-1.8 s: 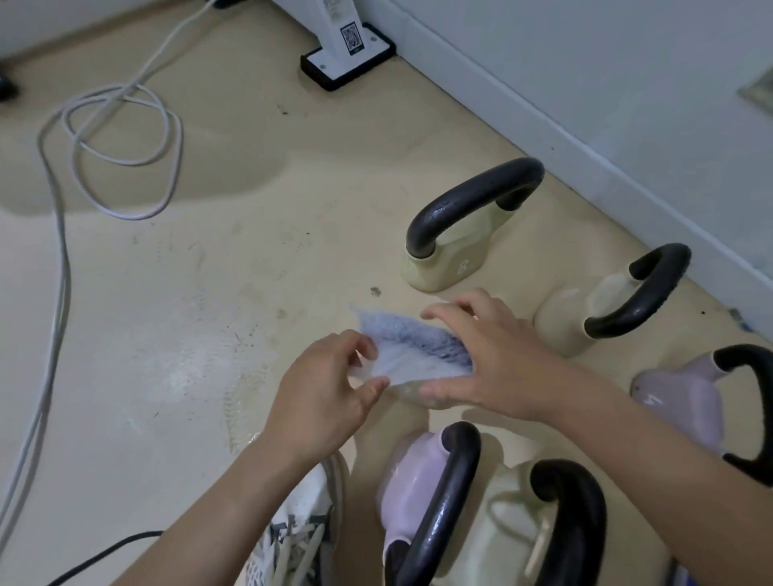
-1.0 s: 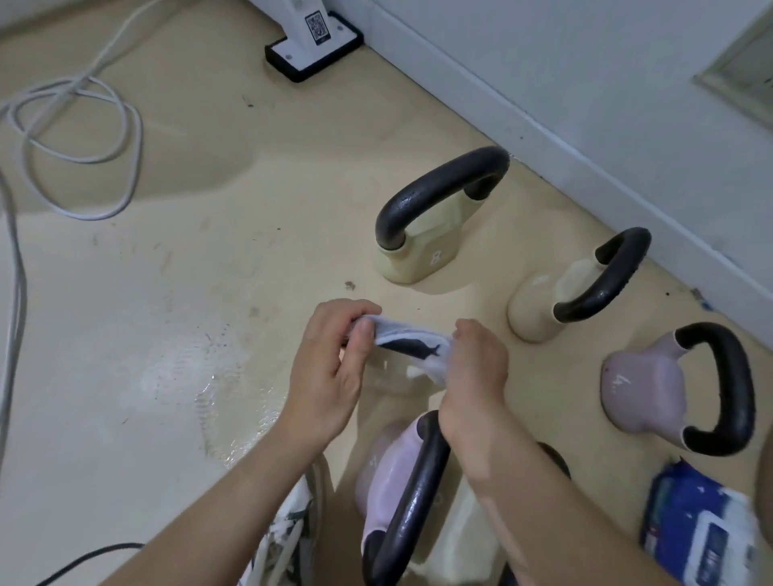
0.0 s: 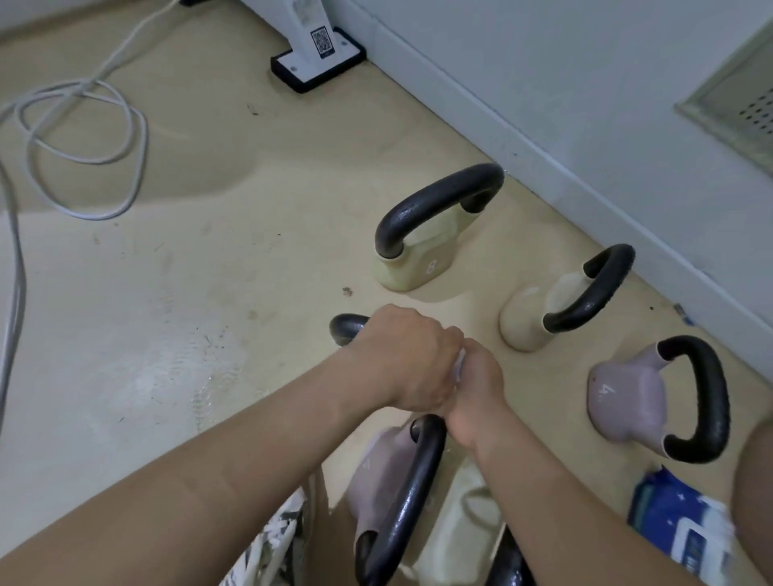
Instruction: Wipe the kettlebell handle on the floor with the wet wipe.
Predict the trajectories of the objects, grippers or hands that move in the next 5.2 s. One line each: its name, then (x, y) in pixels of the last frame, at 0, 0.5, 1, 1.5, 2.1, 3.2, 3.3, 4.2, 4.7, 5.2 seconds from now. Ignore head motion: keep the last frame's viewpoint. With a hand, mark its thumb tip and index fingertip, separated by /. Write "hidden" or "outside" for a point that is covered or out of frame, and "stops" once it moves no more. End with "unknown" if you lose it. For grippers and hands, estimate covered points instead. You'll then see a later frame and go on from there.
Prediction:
white wet wipe: (460, 364) (372, 310) (380, 355) (341, 402) hidden hidden hidden (726, 431) (688, 393) (664, 442)
white kettlebell with black handle: (356, 332) (362, 400) (325, 466) (375, 357) (346, 391) stops
purple kettlebell marked 4: (652, 399) (652, 399) (652, 399) (652, 399) (652, 399) (652, 399) (652, 399) (652, 399) (658, 365) (599, 441)
left hand: (452, 360)/(444, 343) (391, 320)/(376, 318) (395, 357)/(388, 365) (339, 454)/(349, 390) unknown
right hand: (437, 348)/(443, 348) (357, 289)/(355, 311) (368, 331)/(354, 351) (339, 387)/(386, 331) unknown

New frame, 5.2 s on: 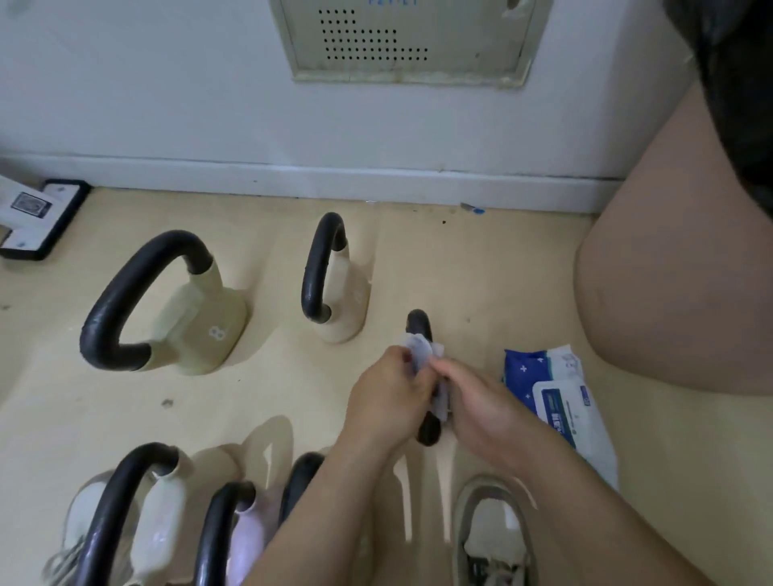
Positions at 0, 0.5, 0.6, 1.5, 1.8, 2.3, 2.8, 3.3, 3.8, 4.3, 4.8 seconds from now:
white wet wipe: (424, 359) (426, 418) (420, 428) (442, 373) (447, 359) (413, 404) (414, 435) (439, 404) (385, 415) (411, 423) (447, 415)
purple kettlebell marked 4: (423, 377) (425, 379) (425, 380) (431, 357) (419, 395) (446, 387) (437, 388) (422, 386) (422, 378) (423, 383) (422, 376)
left hand: (434, 349)/(423, 362) (436, 418)/(428, 420) (433, 417)/(427, 418) (463, 354)/(455, 350) (488, 377)/(475, 374) (417, 387)/(425, 391) (432, 422)/(431, 426) (422, 415)/(407, 391) (418, 418)/(429, 441) (384, 386)/(389, 417) (468, 446)/(490, 415)
right hand: (429, 356)/(405, 354) (449, 370)/(437, 337) (450, 383)/(444, 337) (500, 341)/(473, 330) (519, 359)/(507, 325) (490, 347)/(471, 342) (430, 423)/(415, 414) (445, 388)/(435, 383) (408, 358)/(397, 379) (413, 390)/(395, 376) (456, 389)/(420, 395)

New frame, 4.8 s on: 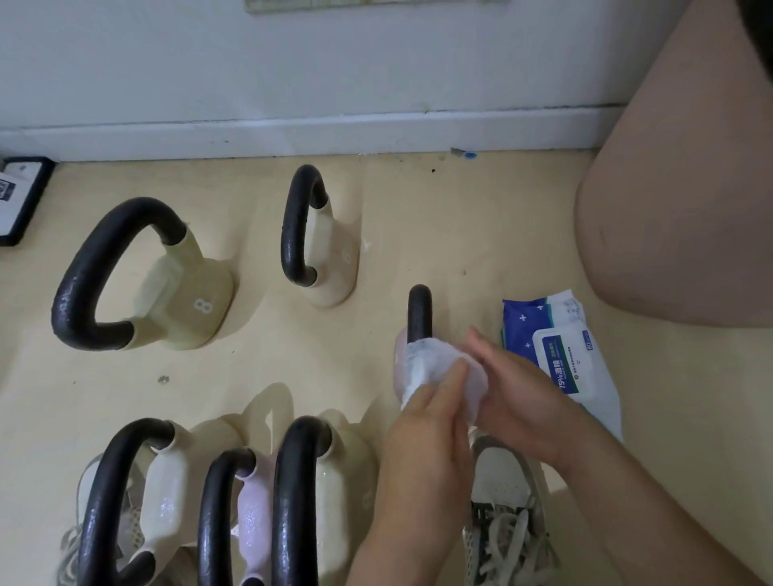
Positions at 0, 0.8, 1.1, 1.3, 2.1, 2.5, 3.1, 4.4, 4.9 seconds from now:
white wet wipe: (441, 369) (415, 316) (408, 303) (404, 308) (382, 332) (414, 365) (414, 377) (399, 314) (384, 367)
purple kettlebell marked 4: (417, 332) (436, 376) (412, 316) (414, 324) (421, 362) (434, 371) (413, 341) (413, 336) (376, 340)
left hand: (464, 398)/(486, 365) (430, 300)/(426, 290) (436, 317)/(429, 314) (432, 304)/(430, 289) (403, 314)/(405, 327) (406, 359)/(411, 354) (443, 399)/(425, 378) (430, 343)/(423, 312) (426, 467)/(413, 393)
right hand: (450, 341)/(414, 351) (452, 301)/(429, 284) (466, 320)/(443, 271) (467, 317)/(425, 266) (418, 388)/(432, 391) (427, 382)/(451, 381) (389, 384)/(384, 368) (384, 306)/(370, 323) (371, 385)/(349, 365)

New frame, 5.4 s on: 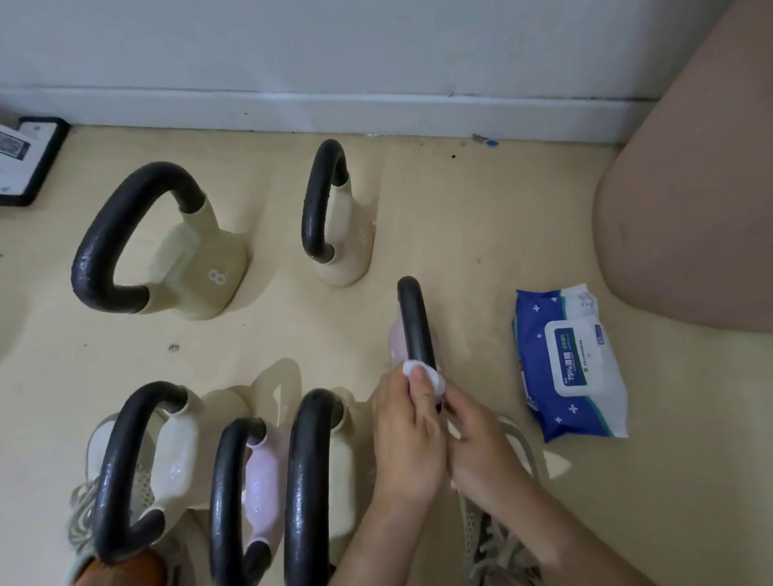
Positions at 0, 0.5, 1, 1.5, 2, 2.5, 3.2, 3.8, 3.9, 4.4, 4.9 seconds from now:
white wet wipe: (423, 377) (420, 274) (438, 412) (433, 415) (484, 407) (492, 421) (354, 330) (387, 313) (397, 338) (419, 336) (435, 349)
purple kettlebell marked 4: (412, 336) (422, 379) (420, 353) (409, 344) (451, 352) (450, 350) (387, 353) (385, 383) (385, 383) (385, 383) (417, 370)
left hand: (417, 362)/(438, 386) (423, 265)/(422, 291) (453, 395)/(453, 395) (397, 386)/(425, 376) (467, 423)/(478, 394) (511, 446)/(475, 475) (404, 300)/(373, 315) (385, 257)/(400, 290) (387, 242)/(383, 286) (384, 259)/(364, 262) (419, 303)/(417, 307)
right hand: (407, 400)/(395, 377) (436, 341)/(415, 336) (426, 325)/(413, 347) (408, 300)/(400, 335) (508, 305)/(490, 333) (503, 290)/(481, 319) (392, 332)/(371, 332) (413, 293)/(387, 288) (403, 333)/(405, 321) (434, 296)/(433, 314) (426, 316)/(414, 318)

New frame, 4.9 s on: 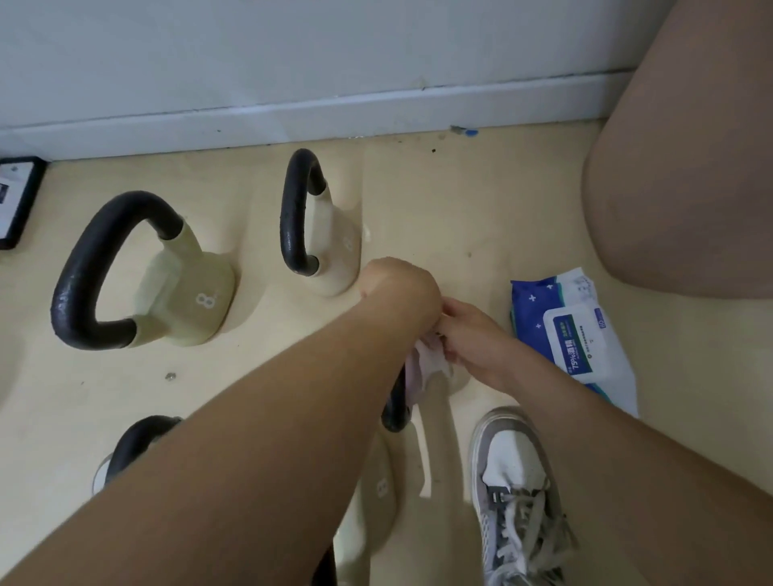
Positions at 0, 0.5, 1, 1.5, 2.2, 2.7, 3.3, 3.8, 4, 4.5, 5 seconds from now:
white wet wipe: (431, 353) (439, 307) (395, 348) (395, 355) (514, 343) (547, 338) (458, 339) (451, 386) (449, 385) (529, 250) (449, 235)
purple kettlebell marked 4: (405, 384) (427, 370) (392, 359) (397, 371) (421, 302) (465, 333) (452, 320) (453, 321) (454, 320) (465, 308) (451, 332)
left hand: (410, 306)/(408, 312) (405, 304)/(395, 289) (408, 347)/(405, 342) (411, 379)/(404, 359) (511, 344)/(541, 309) (478, 321)/(445, 321) (419, 314)/(426, 292) (420, 308)/(435, 291) (424, 312)/(445, 301) (452, 305)/(465, 331) (344, 248)/(336, 210)
right hand: (418, 320)/(406, 322) (450, 294)/(441, 279) (359, 300)/(359, 318) (359, 293)/(377, 311) (512, 299)/(482, 280) (536, 298)/(526, 303) (470, 287)/(427, 299) (470, 384)/(428, 348) (448, 371)/(429, 362) (518, 265)/(511, 253) (448, 226)/(449, 252)

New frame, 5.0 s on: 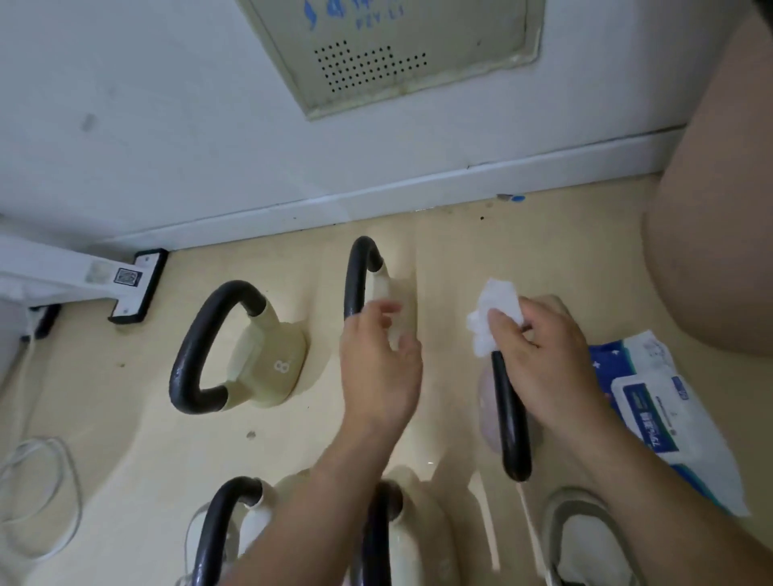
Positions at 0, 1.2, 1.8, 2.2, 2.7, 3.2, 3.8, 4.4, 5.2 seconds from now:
white wet wipe: (495, 314) (433, 168) (314, 295) (323, 357) (531, 406) (533, 494) (525, 487) (495, 497) (487, 487)
purple kettlebell marked 4: (504, 408) (434, 293) (339, 381) (361, 403) (375, 389) stops
cream kettlebell with black handle: (372, 284) (464, 426) (466, 444) stops
left hand: (398, 328)/(390, 294) (506, 452)/(499, 481) (334, 416)/(312, 378) (370, 423)/(368, 426) (468, 463)/(462, 432) (555, 584)/(523, 528) outside/(479, 560) (494, 472)/(494, 470) (446, 480)/(430, 465)
right hand: (493, 307)/(496, 330) (388, 226)/(402, 195) (297, 330)/(300, 305) (319, 372)/(305, 370) (524, 395)/(509, 406) (531, 504)/(496, 492) (555, 404)/(523, 389) (514, 530)/(524, 511) (490, 398)/(499, 398)

